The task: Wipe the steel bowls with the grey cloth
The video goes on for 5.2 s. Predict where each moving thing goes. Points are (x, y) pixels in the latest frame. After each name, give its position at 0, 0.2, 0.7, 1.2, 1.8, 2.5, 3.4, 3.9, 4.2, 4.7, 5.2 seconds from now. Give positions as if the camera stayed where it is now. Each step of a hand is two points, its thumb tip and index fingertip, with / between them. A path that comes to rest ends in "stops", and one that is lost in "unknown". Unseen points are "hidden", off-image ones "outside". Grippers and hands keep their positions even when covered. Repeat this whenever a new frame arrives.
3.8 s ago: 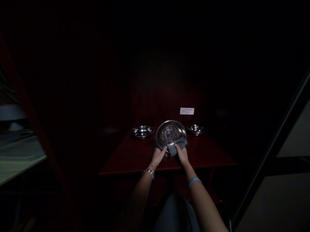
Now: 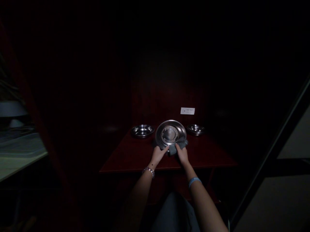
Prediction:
left hand: (169, 147)/(168, 145) (169, 147)/(168, 145) (167, 148)/(167, 146) (166, 147)/(166, 146) (166, 147)/(166, 146) (166, 147)/(166, 146) (166, 147)/(167, 146) (166, 147)/(167, 146) (166, 147)/(166, 147) (159, 141)/(161, 139) (167, 145)/(165, 141)

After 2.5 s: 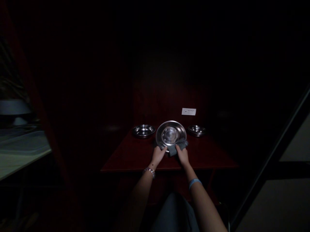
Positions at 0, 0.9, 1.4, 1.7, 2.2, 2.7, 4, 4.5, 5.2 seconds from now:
left hand: (167, 147)/(167, 146) (167, 147)/(167, 146) (167, 147)/(167, 146) (167, 147)/(167, 147) (160, 141)/(162, 139) (168, 145)/(165, 141) (170, 147)/(169, 146) (167, 147)/(168, 145) (165, 143)/(164, 141)

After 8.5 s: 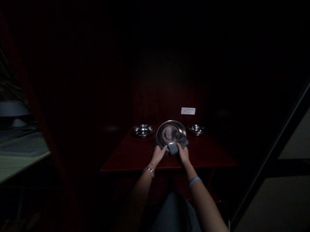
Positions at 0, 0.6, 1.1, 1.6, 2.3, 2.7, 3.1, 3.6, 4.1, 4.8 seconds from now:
left hand: (167, 146)/(167, 142) (165, 143)/(163, 139) (171, 148)/(170, 148) (162, 142)/(164, 145) (171, 148)/(168, 147) (166, 144)/(166, 147) (161, 141)/(163, 142) (171, 148)/(169, 149) (165, 143)/(166, 149) (164, 142)/(163, 138)

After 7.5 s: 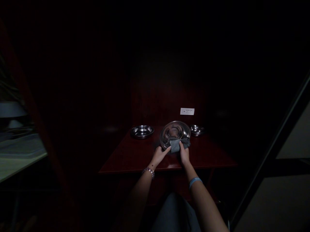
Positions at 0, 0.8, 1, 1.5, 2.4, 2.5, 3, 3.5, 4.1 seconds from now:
left hand: (171, 147)/(170, 144) (162, 142)/(163, 142) unknown

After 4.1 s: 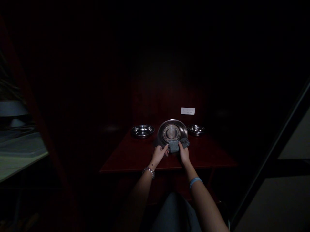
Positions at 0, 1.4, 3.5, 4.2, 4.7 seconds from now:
left hand: (168, 144)/(168, 153) (165, 142)/(165, 148) unknown

